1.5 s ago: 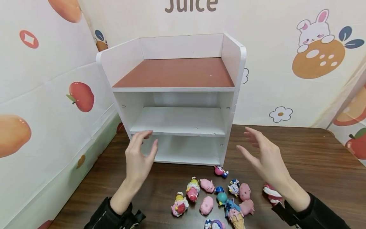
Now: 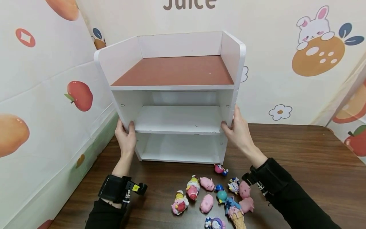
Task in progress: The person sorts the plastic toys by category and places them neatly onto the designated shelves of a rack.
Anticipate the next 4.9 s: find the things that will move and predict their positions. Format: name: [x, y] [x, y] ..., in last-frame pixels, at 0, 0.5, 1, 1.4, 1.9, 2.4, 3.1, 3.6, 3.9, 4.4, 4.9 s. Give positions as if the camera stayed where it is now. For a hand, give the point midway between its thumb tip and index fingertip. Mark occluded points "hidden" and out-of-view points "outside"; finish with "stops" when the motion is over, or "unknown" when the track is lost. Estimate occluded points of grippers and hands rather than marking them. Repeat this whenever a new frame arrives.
white shelf rack with brown top: [176, 97] [177, 97] [184, 98] [195, 98] [217, 99] [231, 99] stops
left hand: [129, 119] [128, 118] [134, 119] [144, 119] [162, 118] [174, 117] stops
right hand: [228, 112] [228, 112] [235, 115] [247, 118] [268, 121] [282, 121] [289, 133] [278, 160] [269, 176] [269, 190] [273, 190]

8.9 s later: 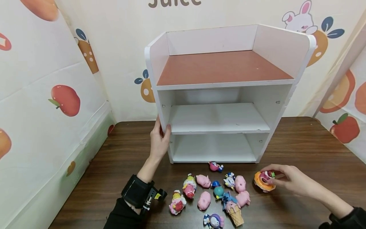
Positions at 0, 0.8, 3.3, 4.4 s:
pink bear toy with orange ring: [265, 180] [264, 181] [286, 105] hidden
right hand: [266, 179] [262, 180] [288, 105] unknown

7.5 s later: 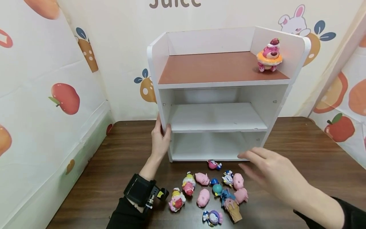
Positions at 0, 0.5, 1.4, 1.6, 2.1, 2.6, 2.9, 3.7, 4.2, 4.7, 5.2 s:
blue Stitch ice cream cone toy: [230, 205] [230, 205] [231, 207] [232, 208] [233, 197] [234, 193] [234, 194] [235, 196] [231, 189] [229, 183] [231, 186]
right hand: [241, 164] [229, 194] [228, 212] [228, 215] [232, 203] [229, 191] [229, 182] [231, 188] [229, 180] [232, 181] [236, 189]

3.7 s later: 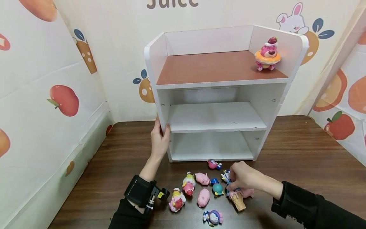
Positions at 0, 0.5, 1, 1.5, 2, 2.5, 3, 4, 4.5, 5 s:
blue Stitch ice cream cone toy: [235, 195] [231, 188] [228, 182] [230, 186] [230, 186] [229, 186] [231, 186] stops
right hand: [231, 188] [229, 180] [231, 181] [235, 189] [232, 182] [229, 187] [231, 188] [228, 190] stops

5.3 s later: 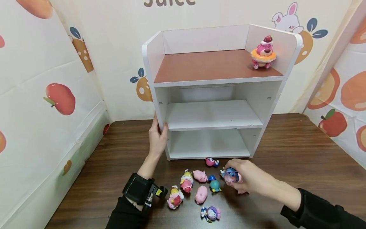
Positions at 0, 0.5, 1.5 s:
blue Stitch ice cream cone toy: [230, 177] [239, 156] [236, 88]
right hand: [228, 179] [236, 159] [238, 95]

